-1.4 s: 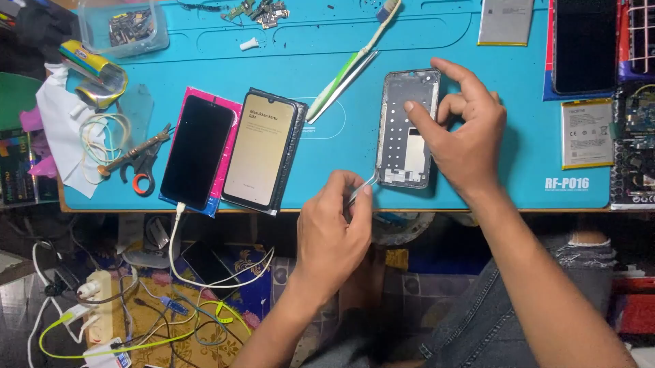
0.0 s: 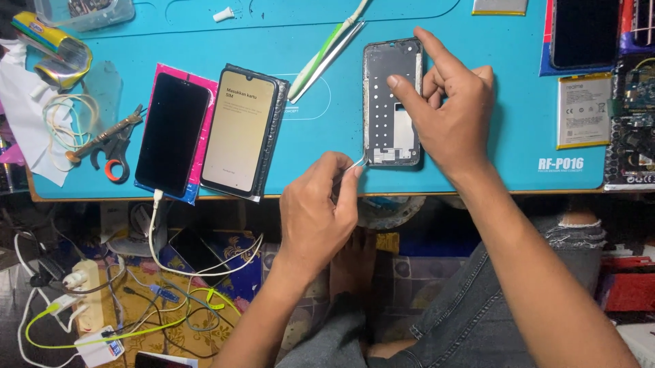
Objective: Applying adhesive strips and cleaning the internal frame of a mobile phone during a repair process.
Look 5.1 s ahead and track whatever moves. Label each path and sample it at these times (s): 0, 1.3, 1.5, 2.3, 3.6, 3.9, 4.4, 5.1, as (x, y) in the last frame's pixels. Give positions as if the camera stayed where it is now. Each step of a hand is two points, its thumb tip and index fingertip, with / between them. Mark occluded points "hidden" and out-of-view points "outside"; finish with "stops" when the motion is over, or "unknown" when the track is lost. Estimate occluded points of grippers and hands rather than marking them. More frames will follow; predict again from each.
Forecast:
curved metal tweezers: (351, 169) (354, 174) (353, 175) (354, 177) (352, 178) (352, 179) (343, 174) (366, 152)
left hand: (354, 170)/(348, 176) (358, 172)/(351, 181) (358, 173)/(351, 182) (361, 174)/(351, 187) (361, 173)/(349, 188) (362, 175)/(353, 185) (350, 171)/(344, 180) (366, 160)/(360, 154)

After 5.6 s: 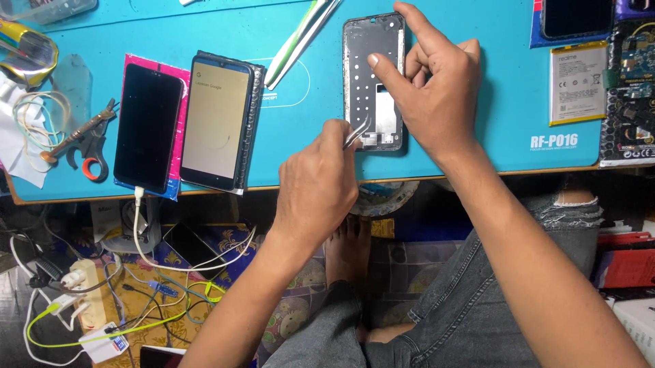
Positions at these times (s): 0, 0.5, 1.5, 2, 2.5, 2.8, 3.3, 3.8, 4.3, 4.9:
curved metal tweezers: (354, 133) (350, 126) (337, 125) (334, 126) (345, 187) (341, 200) (299, 213) (190, 207) (193, 203) (192, 217)
left hand: (352, 146)/(345, 142) (350, 139)/(340, 136) (351, 137)/(341, 138) (337, 130)/(334, 134) (369, 199)/(361, 203) (358, 200)/(361, 210) (300, 219)/(317, 224) (194, 204)/(211, 193) (201, 201)/(214, 188) (206, 213)/(221, 202)

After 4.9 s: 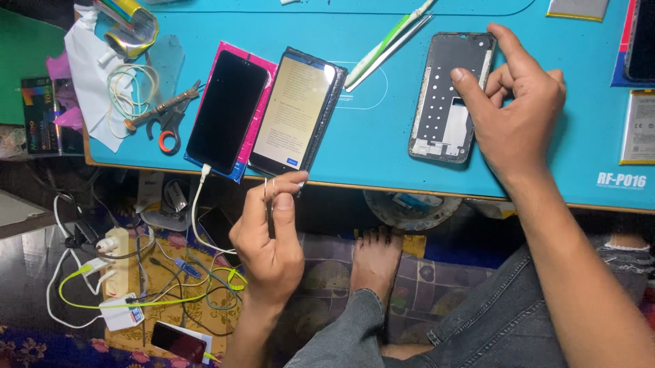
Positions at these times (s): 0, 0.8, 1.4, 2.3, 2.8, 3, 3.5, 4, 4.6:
curved metal tweezers: (269, 199) (413, 242) (394, 165) (394, 166) (396, 165) (393, 166) (393, 166) (394, 165) (401, 154)
left hand: (284, 198)/(296, 190) (429, 250)/(421, 242) (402, 161)/(393, 169) (403, 160)/(394, 172) (404, 162)/(395, 171) (402, 161)/(394, 173) (403, 160)/(391, 174) (404, 162)/(392, 172) (407, 155)/(400, 162)

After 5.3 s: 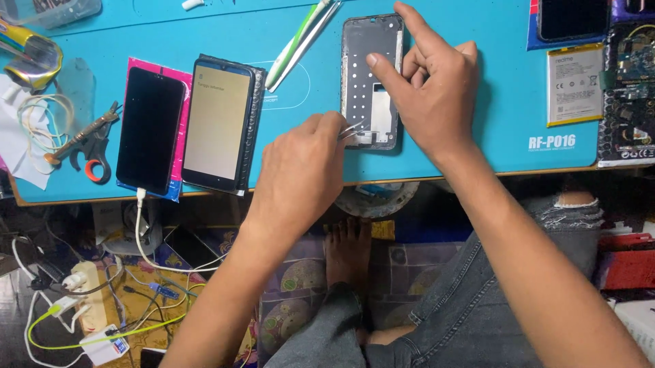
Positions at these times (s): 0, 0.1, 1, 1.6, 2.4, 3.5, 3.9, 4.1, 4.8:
curved metal tweezers: (348, 132) (350, 127) (341, 170) (361, 206) (350, 192) (321, 159) (320, 155) (321, 159) (324, 153)
left hand: (328, 142)/(329, 143) (325, 141)/(327, 148) (362, 175)/(358, 185) (365, 212)/(350, 223) (355, 197)/(362, 180) (330, 151)/(325, 165) (332, 146)/(326, 160) (332, 149)/(327, 165) (333, 147)/(326, 159)

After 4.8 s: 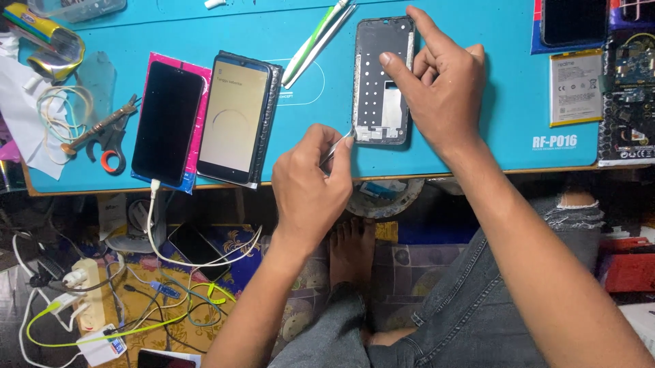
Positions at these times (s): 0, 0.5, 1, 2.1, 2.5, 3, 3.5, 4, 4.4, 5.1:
left hand: (345, 141)/(338, 153) (348, 141)/(340, 155) (348, 139)/(340, 154) (349, 139)/(340, 156) (349, 135)/(342, 144) (351, 134)/(341, 146) (350, 131)/(340, 141) stops
right hand: (385, 58)/(408, 11) (384, 60)/(409, 13) (384, 58)/(409, 10) (366, 77)/outside (369, 68)/outside stops

